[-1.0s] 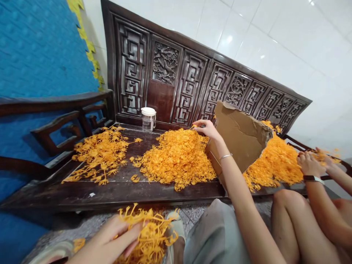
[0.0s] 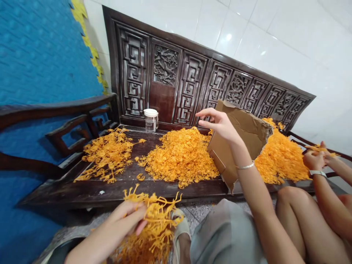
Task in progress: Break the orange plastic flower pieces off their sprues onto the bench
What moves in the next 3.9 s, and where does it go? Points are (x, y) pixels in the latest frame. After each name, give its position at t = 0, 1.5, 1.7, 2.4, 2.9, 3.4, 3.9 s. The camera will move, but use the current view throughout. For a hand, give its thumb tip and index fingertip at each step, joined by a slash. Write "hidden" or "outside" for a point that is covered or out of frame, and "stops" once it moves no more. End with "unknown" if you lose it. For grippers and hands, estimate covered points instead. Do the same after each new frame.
orange plastic flower sprue bunch: hidden (165, 240) (162, 230) (161, 225) (163, 226) (162, 226) (159, 225)
orange plastic flower piece: hidden (269, 83) (218, 105) (200, 120) (195, 126) (195, 127) hidden
right hand: (199, 124)/(196, 119) (275, 85)/(282, 77) (220, 104)/(219, 100) (200, 121)/(199, 120) (196, 126)/(194, 124) (194, 128)/(194, 124) (207, 110)/(205, 108)

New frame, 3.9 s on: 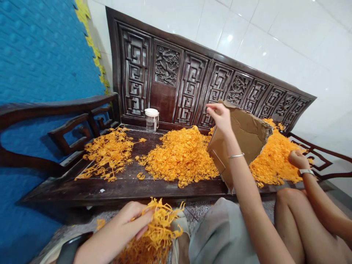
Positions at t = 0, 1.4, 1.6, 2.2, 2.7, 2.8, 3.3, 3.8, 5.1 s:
orange plastic flower sprue bunch: (159, 221) (167, 222) (177, 223) (182, 243) (142, 235) (136, 239) (141, 233) (141, 252) outside
left hand: (156, 209)/(139, 232) (160, 211)/(140, 241) unknown
right hand: (207, 110)/(206, 108) (191, 173)/(192, 178) (207, 161)/(209, 164) (196, 167)/(192, 162) (168, 165)/(153, 163) (162, 172)/(148, 176) (146, 197)/(130, 216) (142, 241)/(137, 232) (170, 205)/(164, 210)

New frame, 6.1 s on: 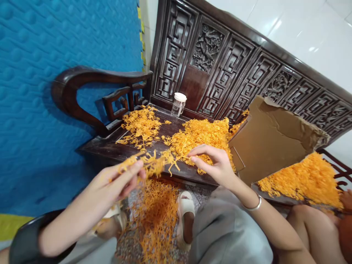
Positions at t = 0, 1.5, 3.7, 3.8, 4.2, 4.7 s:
orange plastic flower sprue bunch: (150, 165) (156, 174) (156, 177) (153, 171) (147, 175) (166, 194)
left hand: (147, 166)/(145, 181) (163, 176)/(156, 193) (155, 197)/(163, 186) (164, 173)/(165, 184) (168, 160)/(170, 176) (179, 193)/(171, 204)
right hand: (194, 160)/(190, 158) (203, 149)/(197, 135) (205, 161)/(206, 166) (200, 147)/(197, 145) (190, 139)/(192, 121) (174, 192)/(160, 181)

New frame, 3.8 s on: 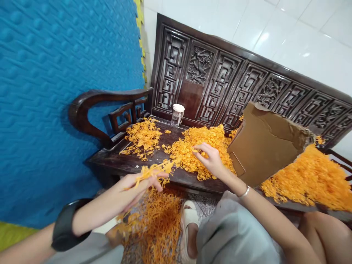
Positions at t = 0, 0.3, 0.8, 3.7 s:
orange plastic flower sprue bunch: (150, 176) (145, 179) (160, 195) (171, 205)
left hand: (159, 177)/(161, 188) (162, 165)/(166, 180) (173, 195)/(166, 205) (171, 188)/(152, 216)
right hand: (195, 152)/(192, 151) (186, 146)/(187, 129) (166, 192)/(155, 183) (216, 158)/(216, 159)

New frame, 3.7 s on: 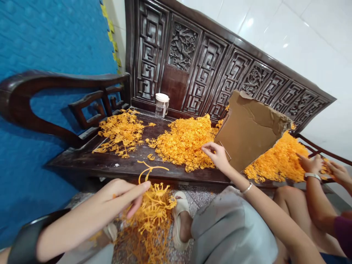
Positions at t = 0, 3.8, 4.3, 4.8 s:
right hand: (203, 149)/(202, 150) (217, 148)/(218, 147) (215, 151)/(213, 147) (215, 151)/(213, 147)

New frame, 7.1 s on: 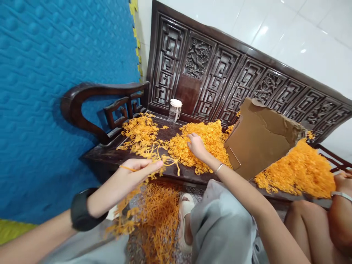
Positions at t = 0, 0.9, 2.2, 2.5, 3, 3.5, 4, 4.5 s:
orange plastic flower sprue bunch: hidden (156, 189) (156, 189) (156, 186) (157, 182) (155, 158) (157, 186) (148, 184)
orange plastic flower piece: hidden hidden hidden hidden hidden (177, 129) (190, 102) (183, 130)
right hand: (189, 142)/(185, 138) (205, 169)/(197, 148) (193, 124)/(192, 124) (189, 135)/(184, 134) (177, 163)/(169, 157) (175, 124)/(177, 128) (194, 99)/(193, 101) (191, 134)/(186, 136)

